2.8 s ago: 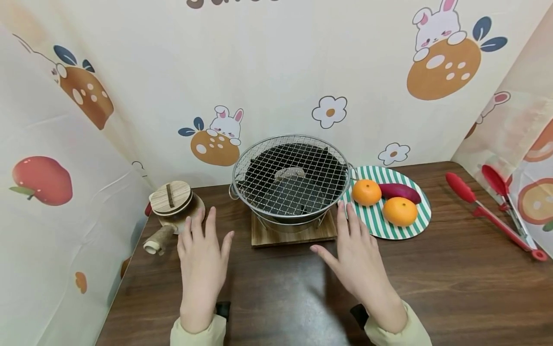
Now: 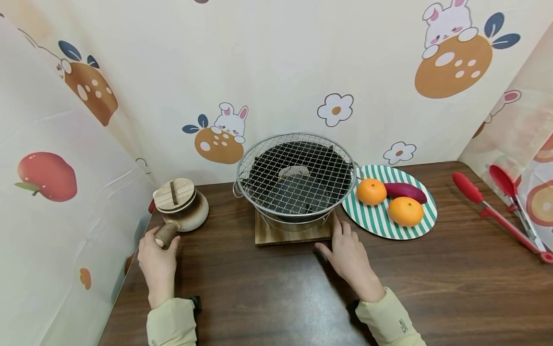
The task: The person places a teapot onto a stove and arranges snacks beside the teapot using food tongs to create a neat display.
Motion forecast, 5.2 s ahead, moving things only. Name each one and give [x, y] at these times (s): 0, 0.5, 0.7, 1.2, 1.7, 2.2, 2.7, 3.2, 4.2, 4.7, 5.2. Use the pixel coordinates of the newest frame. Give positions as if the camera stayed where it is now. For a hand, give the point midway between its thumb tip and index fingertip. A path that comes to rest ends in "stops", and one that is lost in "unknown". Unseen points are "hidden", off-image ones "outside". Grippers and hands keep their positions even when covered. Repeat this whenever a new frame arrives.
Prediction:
ceramic teapot with wooden lid: [181, 207] [179, 207] [178, 210] [181, 212] [181, 211] [180, 210] [187, 200] [194, 179] [217, 149] [237, 145] [250, 144]
left hand: [164, 234] [167, 237] [166, 242] [168, 240] [167, 237] [164, 234] [168, 226] [176, 206] [195, 174] [216, 168] [228, 166]

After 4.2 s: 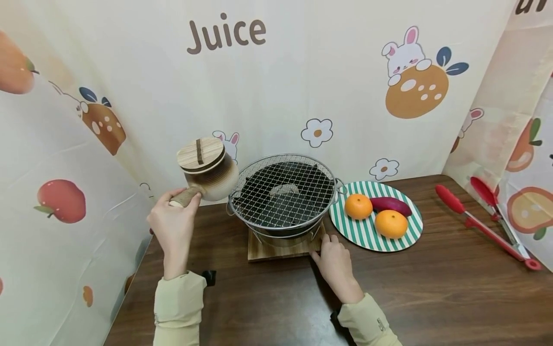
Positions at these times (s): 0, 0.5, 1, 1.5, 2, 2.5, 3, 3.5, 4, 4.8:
ceramic teapot with wooden lid: [208, 168] [227, 164] [239, 163] [247, 163] stops
left hand: [189, 191] [207, 185] [218, 183] [226, 180] [228, 178] [226, 177] [221, 178] [216, 205] [232, 228] [256, 241]

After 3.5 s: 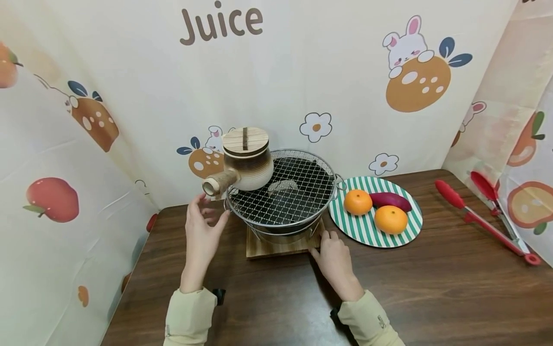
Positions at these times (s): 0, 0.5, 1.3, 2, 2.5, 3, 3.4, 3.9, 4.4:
left hand: [214, 203] [230, 226] [254, 239] [259, 241] stops
right hand: [317, 245] [318, 245] [317, 245] [317, 245] [323, 238] [362, 227] [402, 222] [438, 218] [469, 219]

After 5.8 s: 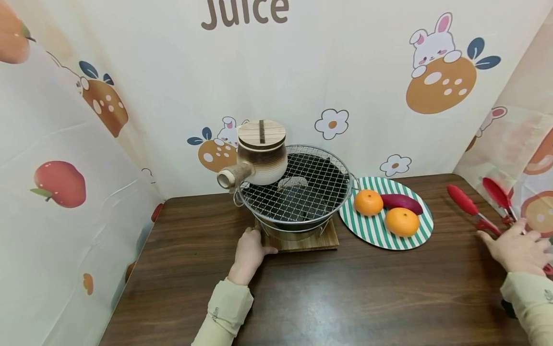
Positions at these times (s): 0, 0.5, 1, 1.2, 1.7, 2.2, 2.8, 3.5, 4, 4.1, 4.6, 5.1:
red food tongs: [495, 222] [495, 221] [489, 219] [486, 220] [480, 220] [484, 217] [461, 214] [450, 215] [445, 214] [446, 214] [442, 214] [440, 213]
right hand: [511, 227] [511, 230] [504, 236] unknown

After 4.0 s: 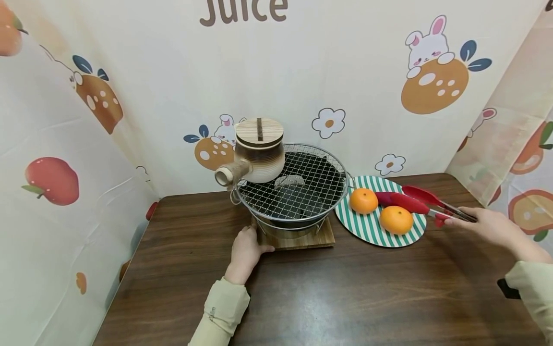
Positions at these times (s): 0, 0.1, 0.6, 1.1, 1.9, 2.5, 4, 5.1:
red food tongs: [439, 211] [439, 212] [436, 211] [434, 211] [426, 182] [400, 160] [351, 162] [348, 160]
purple sweet potato: [393, 200] [393, 200] [395, 197] [397, 196] [386, 165] [357, 143] [310, 153] [304, 156]
right hand: [458, 217] [457, 217] [452, 216] [450, 216] [439, 188] [414, 163] [361, 160] [358, 160]

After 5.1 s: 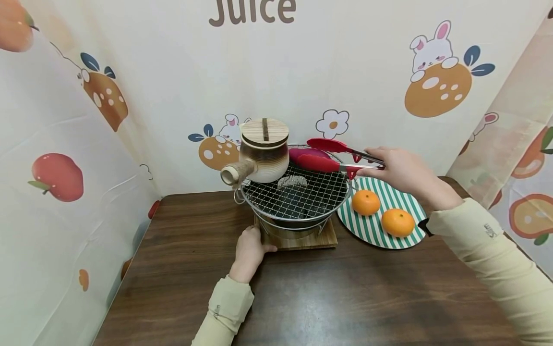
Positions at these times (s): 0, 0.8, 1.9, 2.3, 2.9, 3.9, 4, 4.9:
red food tongs: [353, 161] [404, 164] [409, 200] [406, 205] [400, 210] [400, 210] [402, 209] [422, 188]
orange mandarin: [365, 203] [365, 203] [365, 203] [365, 203] [367, 202] [366, 201] [367, 199] [380, 171]
right hand: [362, 161] [417, 168] [427, 203] [422, 207] [417, 211] [416, 212] [417, 212] [440, 195]

